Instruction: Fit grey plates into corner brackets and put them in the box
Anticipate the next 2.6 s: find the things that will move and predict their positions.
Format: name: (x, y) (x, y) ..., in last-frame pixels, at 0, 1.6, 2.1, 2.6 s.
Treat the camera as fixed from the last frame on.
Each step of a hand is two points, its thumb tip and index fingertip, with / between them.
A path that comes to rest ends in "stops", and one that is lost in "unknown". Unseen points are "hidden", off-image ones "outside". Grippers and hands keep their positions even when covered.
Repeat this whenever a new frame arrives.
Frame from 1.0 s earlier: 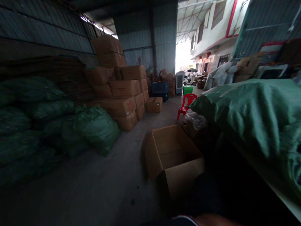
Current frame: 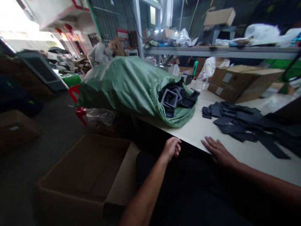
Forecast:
right hand: (215, 154)/(201, 141) (227, 134)/(227, 124) outside outside

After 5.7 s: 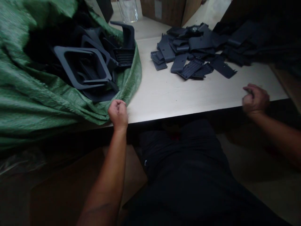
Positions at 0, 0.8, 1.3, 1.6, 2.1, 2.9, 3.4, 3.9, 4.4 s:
left hand: (123, 105)/(124, 104) (133, 104)/(133, 105) (132, 103)/(132, 105) (132, 103)/(132, 104) (132, 103)/(132, 104) (133, 102)/(132, 104) (132, 103)/(132, 104) (133, 103)/(132, 105) (129, 107)/(132, 108)

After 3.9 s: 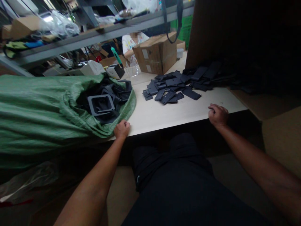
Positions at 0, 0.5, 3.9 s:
left hand: (127, 124)/(127, 125) (124, 126)/(125, 127) (100, 102)/(99, 100)
right hand: (212, 111)/(208, 108) (213, 112)/(208, 109) (174, 119)/(174, 122)

